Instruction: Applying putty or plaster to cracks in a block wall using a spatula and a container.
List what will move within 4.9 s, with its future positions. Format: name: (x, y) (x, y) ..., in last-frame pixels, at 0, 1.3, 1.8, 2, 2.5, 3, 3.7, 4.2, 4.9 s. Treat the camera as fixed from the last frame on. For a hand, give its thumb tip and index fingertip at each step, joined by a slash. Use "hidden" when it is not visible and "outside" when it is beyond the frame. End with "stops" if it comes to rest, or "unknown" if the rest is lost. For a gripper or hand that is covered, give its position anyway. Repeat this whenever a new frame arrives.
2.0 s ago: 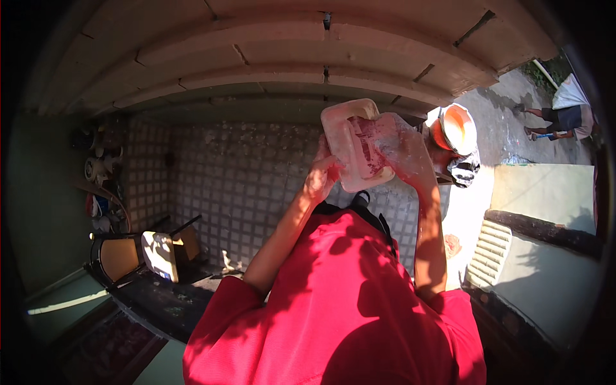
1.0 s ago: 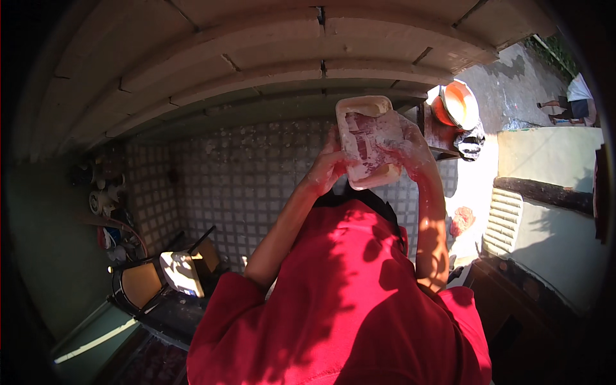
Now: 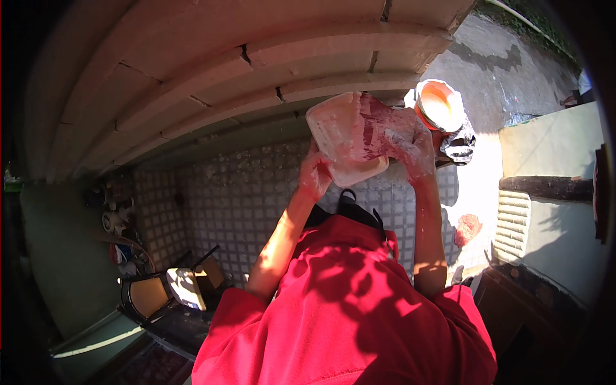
rectangular plastic putty container: (345, 139) (269, 152) (263, 159) (261, 161) (256, 162) (252, 164) (247, 168) (243, 168) (257, 164)
putty-smeared red spatula: (373, 127) (344, 60) (384, 45) (363, 38) (388, 52) (377, 54) (380, 48) (393, 55) (404, 38)
left hand: (325, 157)/(326, 130) (249, 174)/(252, 155) (247, 182)/(247, 160) (246, 184)/(245, 163) unknown
right hand: (384, 135)/(385, 119) (336, 80)/(342, 58) (382, 59)/(386, 45) (348, 51)/(358, 36) (382, 63)/(395, 50) (363, 74)/(373, 55) (367, 56)/(375, 45) (379, 67)/(394, 53) (398, 50)/(396, 38)

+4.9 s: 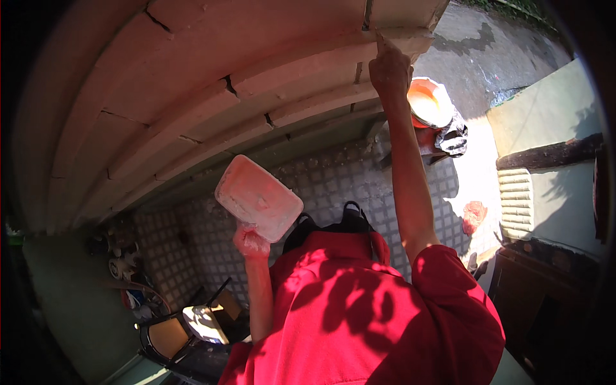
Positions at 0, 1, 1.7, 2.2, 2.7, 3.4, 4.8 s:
rectangular plastic putty container: (258, 198) (245, 204) (244, 204) (241, 206) (239, 214) stops
putty-smeared red spatula: (385, 45) (329, 71) (317, 79) (306, 79) (349, 72) (383, 68) (343, 64)
left hand: (248, 228)/(240, 203) (237, 232)/(231, 207) (235, 233)/(229, 209) (233, 234)/(229, 210) (230, 243)/(223, 217) (229, 245)/(222, 221) (228, 247)/(225, 220)
right hand: (381, 59)/(377, 46) (320, 90)/(323, 68) (314, 99)/(311, 78) (303, 98)/(306, 76) (348, 87)/(338, 70) (372, 82)/(374, 65) (334, 82)/(336, 62)

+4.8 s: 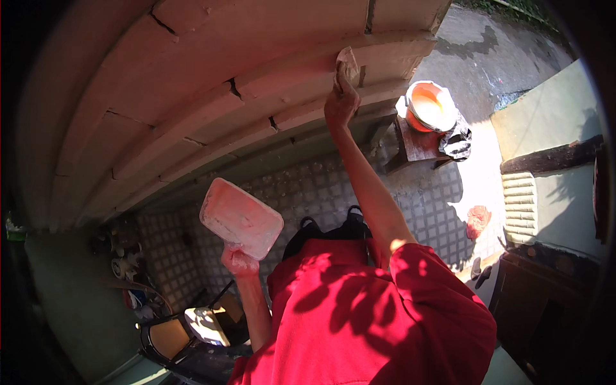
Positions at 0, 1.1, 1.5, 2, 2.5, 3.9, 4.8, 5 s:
rectangular plastic putty container: (241, 218) (238, 221) (238, 218) (237, 221) (238, 200) (247, 194) (249, 191) (246, 186)
putty-smeared red spatula: (346, 67) (292, 83) (295, 79) (327, 71) (313, 77) (240, 191) (266, 181) (287, 143)
left hand: (231, 248)/(228, 221) (230, 247)/(224, 223) (231, 245)/(225, 221) (228, 247)/(223, 225) (227, 225)/(221, 201) (217, 193)/(236, 179) (219, 187)/(240, 179) (215, 187)/(236, 177)
right hand: (338, 86)/(340, 65) (288, 102)/(286, 87) (307, 89)/(302, 81) (315, 87)/(321, 73) (309, 95)/(313, 84) (245, 188)/(246, 176) (278, 179)/(277, 163) (300, 146)/(303, 127)

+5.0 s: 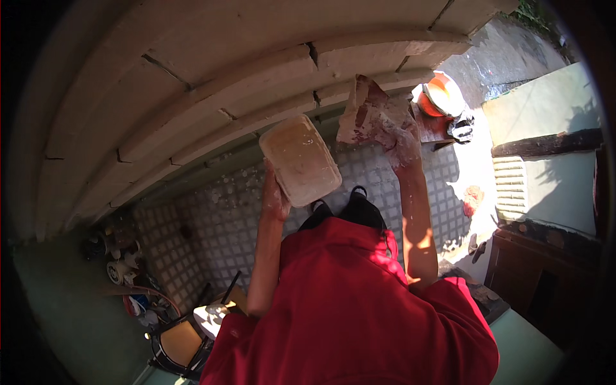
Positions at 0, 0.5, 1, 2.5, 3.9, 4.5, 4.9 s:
rectangular plastic putty container: (299, 160) (286, 181) (289, 198) hidden (265, 217) (262, 210) (259, 206)
putty-smeared red spatula: (366, 114) (366, 63) (375, 61) (365, 57) (352, 70) (340, 73) (389, 61)
left hand: (265, 161)/(283, 151) (254, 192)/(264, 177) (258, 213)/(265, 194) unknown
right hand: (383, 117)/(381, 101) (371, 79)/(373, 67) (371, 71)/(375, 63) (347, 60)/(361, 53) (343, 81)/(347, 65) (333, 85)/(339, 68) (381, 70)/(391, 58)

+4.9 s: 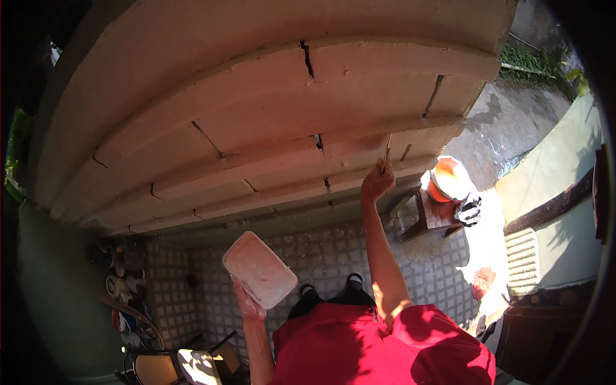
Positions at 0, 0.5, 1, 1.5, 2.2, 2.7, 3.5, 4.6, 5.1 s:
rectangular plastic putty container: (260, 269) (266, 279) (264, 289) (267, 292) (270, 290) (268, 291) (255, 292) (249, 278) (253, 275)
putty-smeared red spatula: (387, 153) (379, 168) (370, 175) (369, 167) (366, 151) (340, 155) (347, 162) (339, 159) (340, 157)
left hand: (230, 278)/(240, 261) (237, 287)/(249, 271) (236, 298)/(246, 281) (237, 302)/(247, 282) (239, 299)/(249, 281) (238, 301)/(247, 283) (226, 300)/(237, 284) (219, 279)/(231, 268) (224, 274)/(237, 264)
right hand: (380, 161)/(389, 150) (372, 180)/(379, 165) (366, 183)/(372, 167) (365, 176)/(371, 160) (359, 167)/(364, 147) (332, 169)/(334, 154) (335, 173)/(341, 158) (340, 170)/(344, 157) (333, 171)/(338, 155)

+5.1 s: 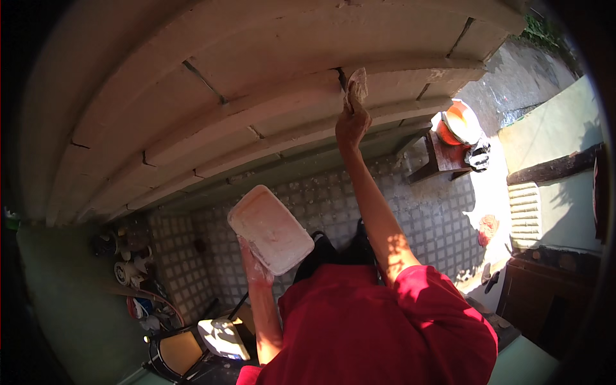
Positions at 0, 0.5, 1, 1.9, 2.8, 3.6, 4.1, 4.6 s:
rectangular plastic putty container: (270, 230) (280, 205) (282, 203) (278, 204) hidden (239, 220) (239, 222) (244, 224)
putty-smeared red spatula: (356, 90) (299, 167) (276, 203) (322, 155) (371, 92) (352, 99) (335, 97) (334, 96)
left hand: (238, 235)/(250, 221) (246, 213)/(263, 201) (250, 205)/(262, 193) (246, 209)/(262, 197) unknown
right hand: (349, 105)/(353, 88) (314, 173)/(316, 156) (280, 205)/(284, 196) (338, 164)/(335, 148) (375, 107)/(375, 103) (345, 107)/(355, 97) (331, 109)/(336, 96) (338, 110)/(341, 92)

